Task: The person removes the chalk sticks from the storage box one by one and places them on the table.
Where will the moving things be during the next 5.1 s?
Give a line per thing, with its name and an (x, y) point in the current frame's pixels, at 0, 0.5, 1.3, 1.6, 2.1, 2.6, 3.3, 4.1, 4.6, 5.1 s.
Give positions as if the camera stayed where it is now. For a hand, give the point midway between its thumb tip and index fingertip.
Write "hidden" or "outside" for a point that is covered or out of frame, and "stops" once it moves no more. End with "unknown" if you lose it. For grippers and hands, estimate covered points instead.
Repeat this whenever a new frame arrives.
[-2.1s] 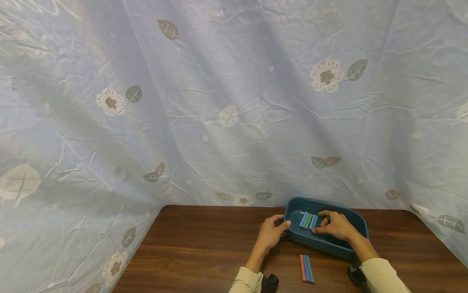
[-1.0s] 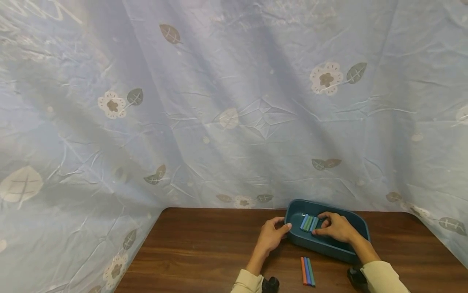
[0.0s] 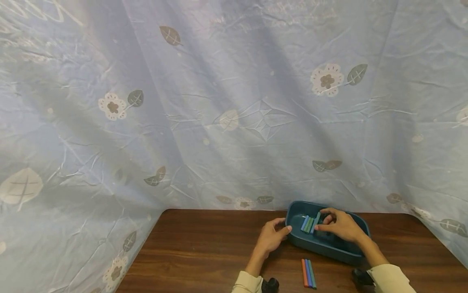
teal chalk stick: (317, 220) (317, 217) (314, 241) (314, 249) (316, 260) (317, 267) (315, 272) stops
right hand: (316, 219) (316, 216) (314, 238) (314, 245) (316, 257) (315, 263) (314, 270) (314, 268) (310, 259) (311, 245)

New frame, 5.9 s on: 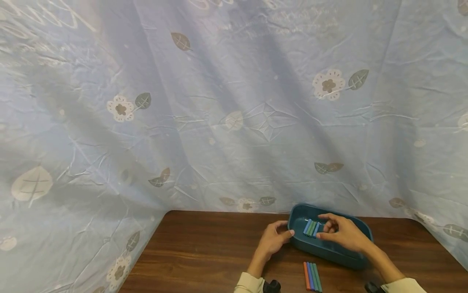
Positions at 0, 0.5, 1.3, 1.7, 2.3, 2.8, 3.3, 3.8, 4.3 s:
light blue chalk stick: (317, 230) (317, 230) (317, 230) (317, 230) (316, 228) (317, 228) (316, 218) (315, 220) (314, 233)

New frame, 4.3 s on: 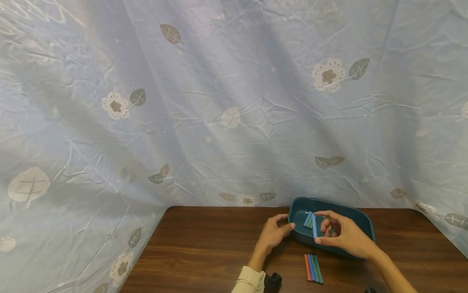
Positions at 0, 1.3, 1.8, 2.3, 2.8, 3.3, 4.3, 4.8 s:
light blue chalk stick: (314, 227) (321, 261) (323, 267) stops
right hand: (314, 225) (320, 258) (321, 263) (321, 267) (321, 267) (321, 265) (314, 230) (312, 215)

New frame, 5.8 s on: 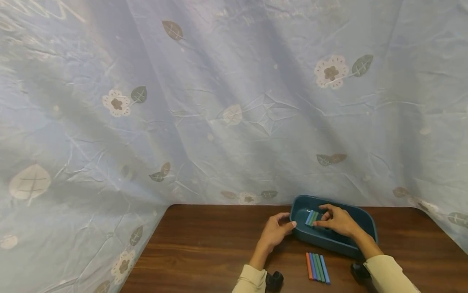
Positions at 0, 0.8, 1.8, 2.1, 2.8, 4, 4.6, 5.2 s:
light green chalk stick: (314, 218) (314, 218) (316, 217) (316, 215) (320, 218) (325, 255) (329, 264) (329, 267)
right hand: (315, 215) (314, 219) (315, 216) (314, 214) (319, 216) (325, 253) (327, 261) (328, 263)

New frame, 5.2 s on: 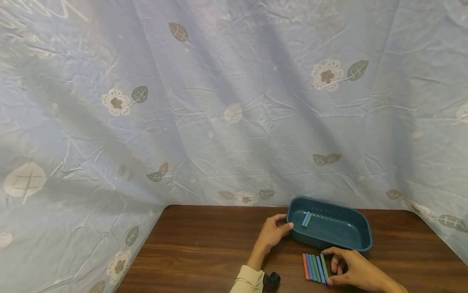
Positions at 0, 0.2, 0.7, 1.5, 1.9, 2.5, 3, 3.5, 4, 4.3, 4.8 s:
right hand: (323, 263) (323, 263) (322, 265) (322, 264) (320, 260) (313, 243) (311, 221) stops

